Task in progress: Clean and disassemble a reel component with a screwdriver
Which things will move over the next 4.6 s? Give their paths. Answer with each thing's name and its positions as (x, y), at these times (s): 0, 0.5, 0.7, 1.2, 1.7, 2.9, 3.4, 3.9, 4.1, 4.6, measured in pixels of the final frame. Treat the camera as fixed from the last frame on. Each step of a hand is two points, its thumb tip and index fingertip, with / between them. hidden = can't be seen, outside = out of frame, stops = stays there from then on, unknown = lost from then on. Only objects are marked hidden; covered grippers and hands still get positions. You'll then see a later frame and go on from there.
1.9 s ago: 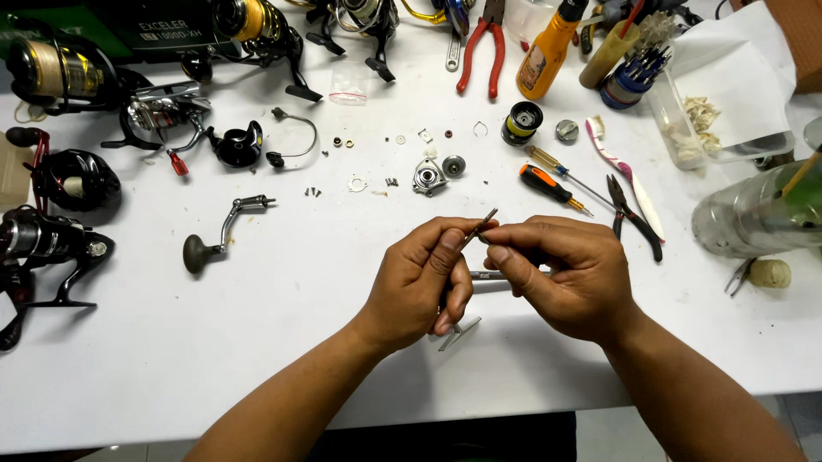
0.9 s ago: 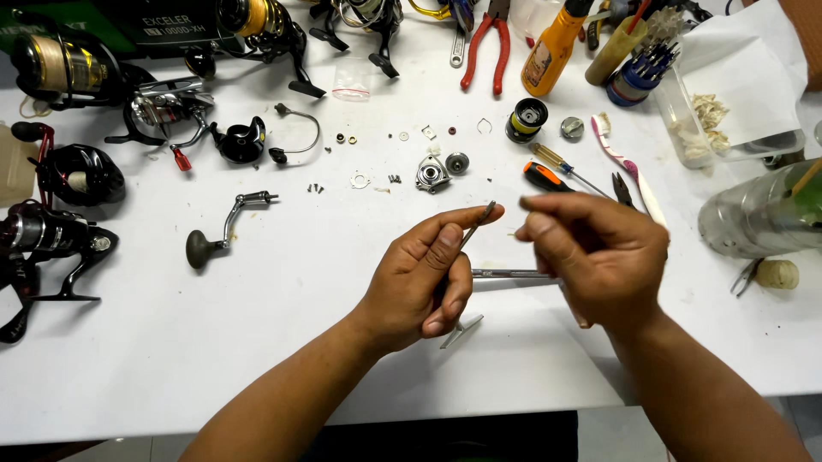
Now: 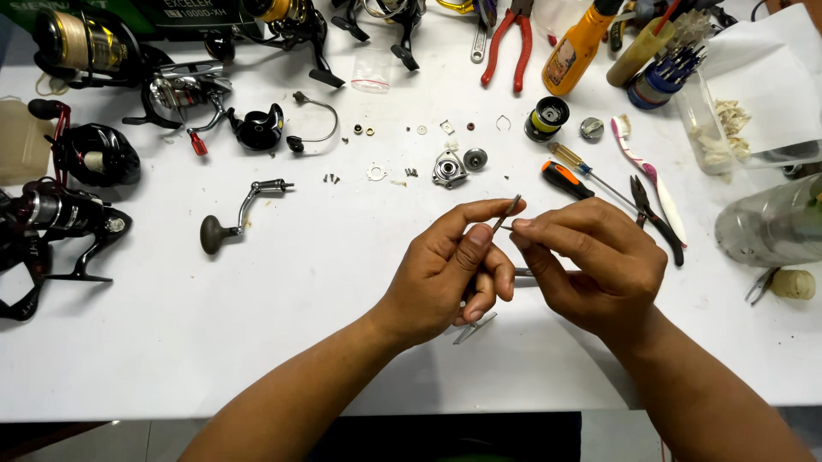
thin metal reel shaft: (498, 223) (501, 224) (501, 224) (495, 225) (438, 168) (521, 175) (517, 201) (519, 191) stops
red-handled screwdriver: (511, 228) (512, 225) (513, 224) (507, 226) (551, 160) (552, 199) (552, 202) (550, 201) (593, 239) (593, 239)
left hand: (487, 229)/(522, 206) (488, 231)/(522, 207) (486, 229)/(521, 205) (484, 228)/(520, 205) (431, 181)/(441, 177) (513, 161)/(508, 147) (503, 151)/(507, 147) (480, 160)/(484, 144) (462, 179)/(470, 160) (534, 191)/(536, 179)
right hand: (522, 229)/(523, 225) (524, 226)/(518, 226) (528, 221)/(521, 224) (525, 225)/(518, 226) (560, 170)/(554, 162) (562, 209)/(551, 192) (565, 212)/(554, 195) (564, 205)/(556, 190) (602, 170)/(602, 156) (694, 155)/(695, 136)

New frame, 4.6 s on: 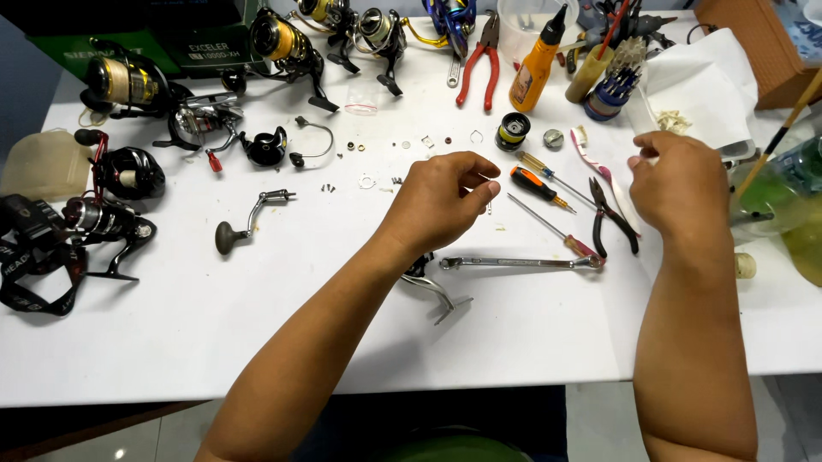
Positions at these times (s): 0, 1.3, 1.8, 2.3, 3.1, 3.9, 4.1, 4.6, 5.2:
white tissue: (700, 92) (692, 60) (690, 60) (675, 21) (560, 128) (550, 133) (555, 137) (598, 146) (631, 158)
left hand: (493, 186)/(497, 177) (466, 181)/(469, 173) (457, 167)/(459, 154) (507, 111)/(512, 85) (555, 134)/(549, 141) (546, 148)/(549, 135) (545, 154)/(555, 143) (461, 245)/(453, 209) (429, 299)/(423, 235)
right hand: (638, 155)/(640, 140) (738, 34)/(758, 26) (750, 29)/(754, 35) (713, 11)/(719, 11) (554, 148)/(563, 131) (532, 150)/(560, 139) (560, 137)/(562, 144) (615, 158)/(601, 148) (501, 192)/(499, 190)

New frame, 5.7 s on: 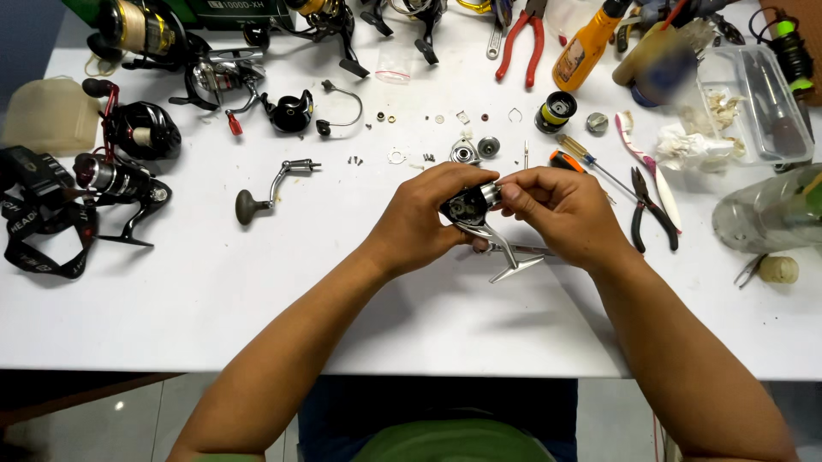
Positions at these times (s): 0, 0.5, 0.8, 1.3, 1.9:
left hand: (491, 245)/(495, 174) (490, 257)/(493, 189) (492, 255)/(493, 190) (497, 260)/(495, 192) (497, 262)/(500, 184)
right hand: (505, 191)/(497, 190) (506, 199)/(498, 203) (507, 201)/(499, 208) (509, 203)/(501, 215) (519, 195)/(511, 217)

